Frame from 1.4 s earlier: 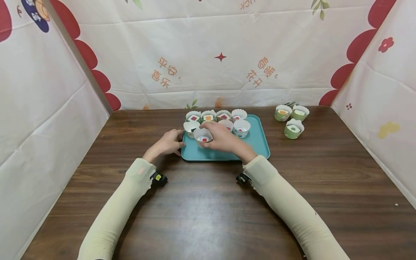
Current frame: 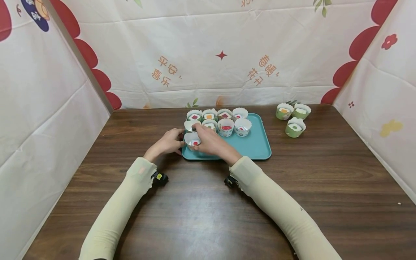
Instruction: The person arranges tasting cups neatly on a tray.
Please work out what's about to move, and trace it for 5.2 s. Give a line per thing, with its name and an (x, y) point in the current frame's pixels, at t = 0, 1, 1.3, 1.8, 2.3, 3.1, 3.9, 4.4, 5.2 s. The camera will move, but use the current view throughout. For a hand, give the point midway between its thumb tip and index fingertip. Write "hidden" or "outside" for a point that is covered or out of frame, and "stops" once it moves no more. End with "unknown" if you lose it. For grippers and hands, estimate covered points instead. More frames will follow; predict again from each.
right hand: (198, 137) (202, 135) (205, 131) (222, 122) (246, 119) (280, 108) (305, 109) (305, 117) (300, 122)

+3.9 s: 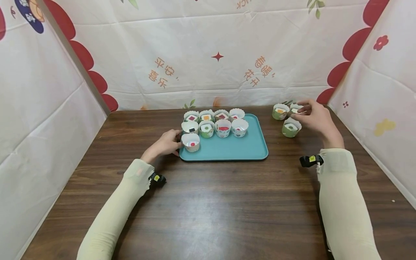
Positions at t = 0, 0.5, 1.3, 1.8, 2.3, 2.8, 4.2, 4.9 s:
green paper cup with green-centered sushi piece: (291, 128) (291, 128) (291, 128) (291, 128) (291, 128) (292, 127) (287, 119) (272, 118)
right hand: (300, 109) (301, 117) (296, 122) (295, 124) (296, 126) (297, 125) (290, 116) (275, 116)

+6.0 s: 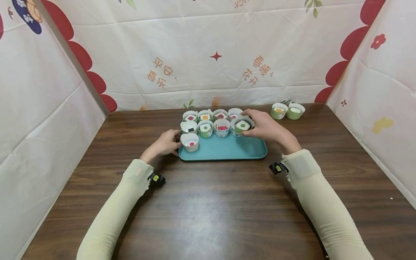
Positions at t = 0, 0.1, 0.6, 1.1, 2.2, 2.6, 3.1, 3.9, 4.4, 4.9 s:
green paper cup with green-centered sushi piece: (244, 126) (242, 126) (232, 129) (219, 131) (208, 141) stops
right hand: (248, 123) (246, 124) (235, 128) (223, 131) (212, 139) (212, 139) (211, 139) (212, 138) (213, 134) (220, 125)

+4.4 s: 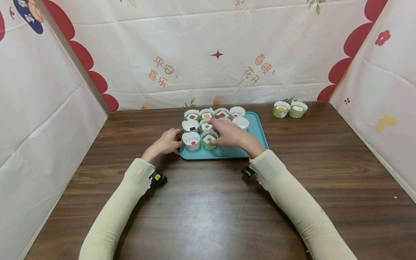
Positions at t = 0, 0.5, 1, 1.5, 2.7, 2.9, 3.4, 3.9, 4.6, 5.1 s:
right hand: (215, 133) (222, 123) (242, 111) (265, 108) (301, 104) (303, 104) (303, 104) (303, 106) (307, 110) (311, 107)

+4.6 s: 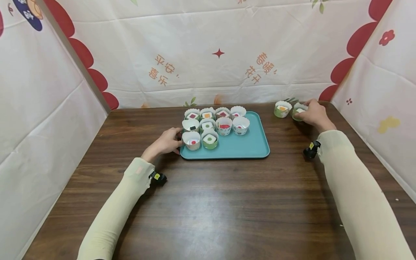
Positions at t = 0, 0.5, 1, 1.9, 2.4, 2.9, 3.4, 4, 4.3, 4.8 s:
green paper cup with white sushi piece: (300, 112) (305, 109) (305, 100) (275, 98) (254, 110) (242, 119) (236, 124) (230, 130) (230, 133) (228, 136)
right hand: (308, 110) (313, 107) (311, 97) (279, 97) (259, 109) (246, 117) (239, 122) (233, 130) (233, 132) (232, 135)

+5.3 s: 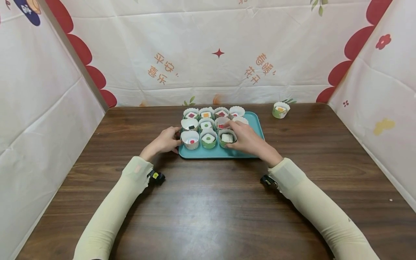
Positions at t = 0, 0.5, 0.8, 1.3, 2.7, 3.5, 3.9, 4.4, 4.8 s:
right hand: (230, 137) (229, 138) (231, 138) (232, 136) (251, 116) (273, 102) (281, 101) (288, 103) (286, 104)

